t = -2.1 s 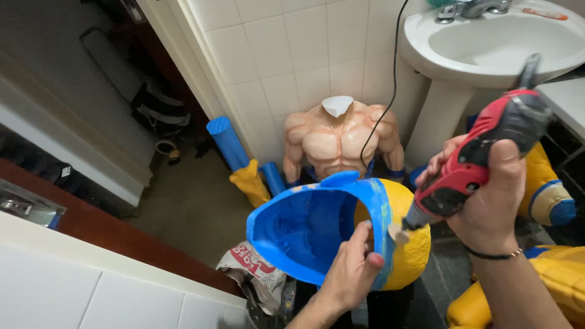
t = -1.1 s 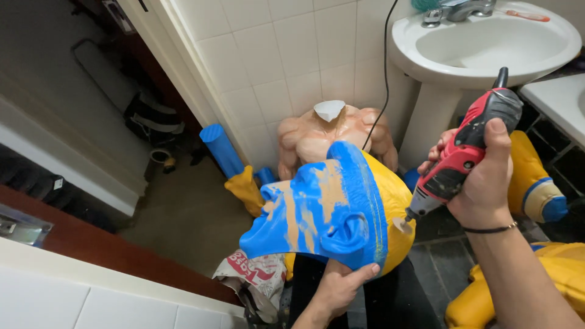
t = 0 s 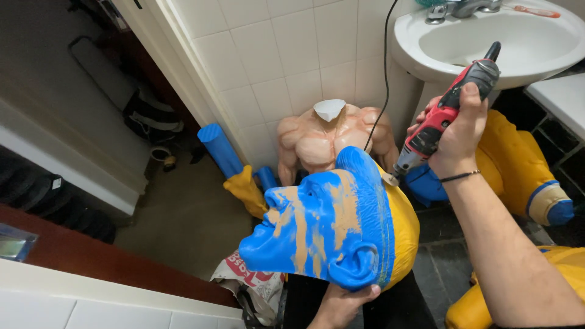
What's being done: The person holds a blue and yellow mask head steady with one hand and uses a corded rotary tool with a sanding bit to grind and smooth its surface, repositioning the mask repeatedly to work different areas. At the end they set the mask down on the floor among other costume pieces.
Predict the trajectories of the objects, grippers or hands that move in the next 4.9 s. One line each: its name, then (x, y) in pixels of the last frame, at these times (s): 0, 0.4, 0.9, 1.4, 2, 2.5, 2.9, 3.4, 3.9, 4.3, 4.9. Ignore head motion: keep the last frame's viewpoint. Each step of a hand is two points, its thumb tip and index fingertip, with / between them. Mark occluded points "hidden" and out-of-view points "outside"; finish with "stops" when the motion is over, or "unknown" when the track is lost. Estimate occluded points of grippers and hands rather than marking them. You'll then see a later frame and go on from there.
red and black corded rotary tool: (444, 117) (433, 109) (435, 114) (439, 120) (441, 122) (442, 124) (443, 126) (443, 129) (442, 123) (439, 116) (445, 126)
right hand: (473, 85)/(446, 102) (465, 73)/(440, 85) (470, 79)/(434, 99) (475, 87)/(437, 104) (476, 92)/(435, 109) (476, 94)/(435, 111) (479, 97)/(436, 114) (479, 102)/(436, 117) (476, 93)/(436, 111) (472, 84)/(439, 99) (477, 96)/(436, 115)

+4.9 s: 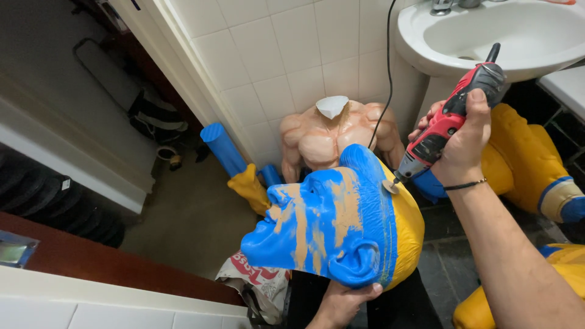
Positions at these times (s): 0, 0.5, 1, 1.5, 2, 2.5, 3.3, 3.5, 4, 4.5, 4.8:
blue and yellow mask head: (336, 220) (337, 218) (336, 215) (336, 215) (334, 213) (334, 212) (335, 210) stops
red and black corded rotary tool: (449, 122) (452, 125) (453, 129) (454, 131) (449, 131) (450, 137) (457, 143) (458, 143) (462, 149) (466, 155) (469, 159)
left hand: (379, 288)/(369, 256) (381, 285)/(369, 254) (380, 281)/(377, 260) (380, 281)/(376, 257) (380, 276)/(374, 253) (379, 274)/(374, 252) (379, 272)/(374, 249) (379, 271)/(375, 249) (380, 269)/(375, 247) stops
right hand: (482, 92)/(439, 111) (484, 98)/(440, 118) (488, 105)/(440, 125) (486, 107)/(442, 125) (480, 106)/(438, 122) (481, 111)/(438, 132) (491, 120)/(443, 139) (491, 118)/(443, 137) (499, 128)/(446, 144) (503, 138)/(448, 153) (508, 142)/(452, 155)

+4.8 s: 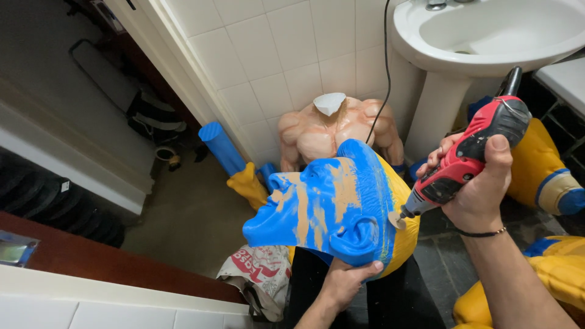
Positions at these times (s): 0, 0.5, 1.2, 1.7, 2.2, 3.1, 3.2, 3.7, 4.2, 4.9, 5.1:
blue and yellow mask head: (335, 206) (334, 205) (335, 206) (335, 206) (333, 209) (332, 211) (332, 211) (334, 208) (333, 207) (329, 227) (327, 230)
red and black corded rotary tool: (465, 156) (467, 154) (469, 156) (472, 162) (470, 163) (461, 157) (458, 151) (452, 151) (457, 161) (466, 157) (462, 161)
left hand: (380, 266)/(375, 242) (379, 261)/(374, 238) (382, 257)/(376, 232) (383, 253)/(376, 227) (374, 234)/(376, 221) (376, 232)/(379, 222) (375, 232)/(379, 222) (381, 232)/(383, 221) (379, 229)/(381, 219) (375, 224)/(382, 219) (366, 221)/(371, 212)
right hand: (504, 139)/(449, 152) (506, 137)/(450, 152) (506, 141)/(451, 154) (508, 150)/(453, 162) (502, 155)/(453, 160) (485, 146)/(447, 149) (480, 139)/(444, 145) (472, 139)/(438, 145) (479, 150)/(444, 152) (494, 145)/(446, 155) (489, 150)/(443, 159)

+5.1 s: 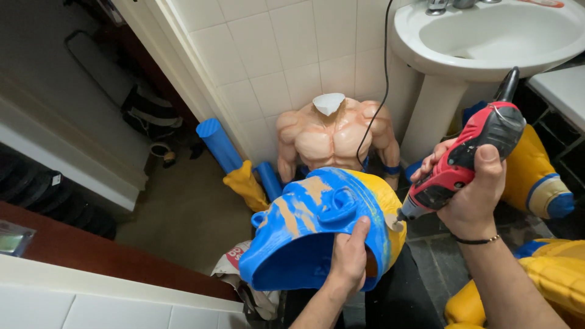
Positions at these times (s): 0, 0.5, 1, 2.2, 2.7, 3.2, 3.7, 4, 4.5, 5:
blue and yellow mask head: (324, 228) (325, 227) (325, 226) (323, 225) (324, 226) (324, 225) (337, 216) (339, 214) stops
red and black corded rotary tool: (462, 161) (441, 150) (445, 155) (451, 164) (461, 179) (464, 183) (432, 147) (424, 144) (424, 149) (427, 155)
left hand: (364, 219)/(369, 210) (363, 217)/(371, 212) (365, 215)/(372, 207) (359, 209)/(368, 203) (362, 210)/(371, 204) (362, 213)/(371, 205) (393, 260)/(390, 236) (397, 264)/(393, 240) (400, 265)/(396, 238) (398, 260)/(396, 238)
right hand: (490, 150)/(443, 158) (461, 140)/(426, 143) (463, 146)/(429, 147) (480, 159)/(438, 162) (497, 176)/(446, 169) (498, 174)/(445, 178) (442, 131)/(428, 123) (426, 125)/(423, 112) (426, 135)/(420, 119) (431, 143)/(419, 123)

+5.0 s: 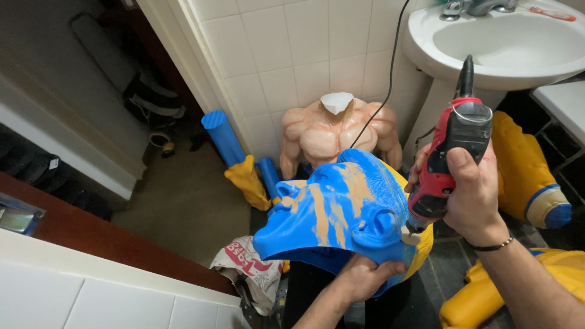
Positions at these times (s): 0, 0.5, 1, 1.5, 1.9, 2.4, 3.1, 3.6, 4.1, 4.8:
red and black corded rotary tool: (448, 164) (442, 160) (440, 157) (443, 163) (449, 169) (459, 182) (467, 189) (476, 183) (470, 148) (457, 148)
left hand: (403, 268)/(401, 245) (403, 267)/(401, 241) (404, 268)/(400, 241) (403, 265)/(402, 238) (402, 262)/(402, 240) (403, 260)/(404, 238) (395, 252)/(400, 233) (401, 273)/(400, 246) (394, 285)/(396, 256) (396, 286)/(397, 250)
right hand: (456, 153)/(440, 132) (445, 148)/(435, 136) (443, 145)/(436, 127) (446, 153)/(440, 132) (453, 162)/(442, 138) (473, 179)/(447, 162) (488, 192)/(452, 179) (501, 175)/(456, 178) (483, 128)/(469, 124) (466, 129)/(455, 124)

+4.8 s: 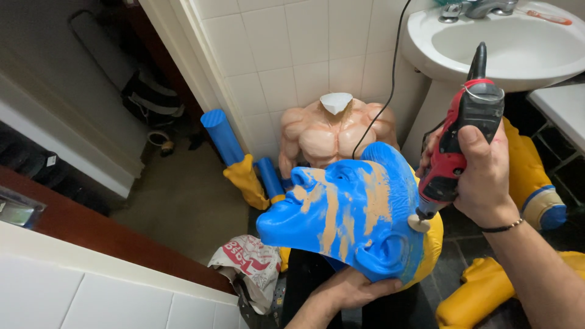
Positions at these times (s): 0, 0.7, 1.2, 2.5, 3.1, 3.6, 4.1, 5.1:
red and black corded rotary tool: (458, 148) (460, 158) (463, 162) (497, 207) (488, 198) (482, 193) (483, 187) (480, 183)
left hand: (398, 286)/(398, 251) (399, 286)/(399, 250) (399, 283)/(398, 248) (403, 279)/(403, 255) (404, 280)/(404, 256) (406, 280)/(406, 249) (405, 283)/(406, 253) (405, 291)/(407, 260)
right hand: (467, 128)/(455, 124) (469, 143)/(454, 128) (475, 148)/(453, 142) (523, 228)/(480, 199) (508, 224)/(477, 194) (503, 219)/(469, 185) (504, 205)/(468, 182) (500, 197)/(464, 179)

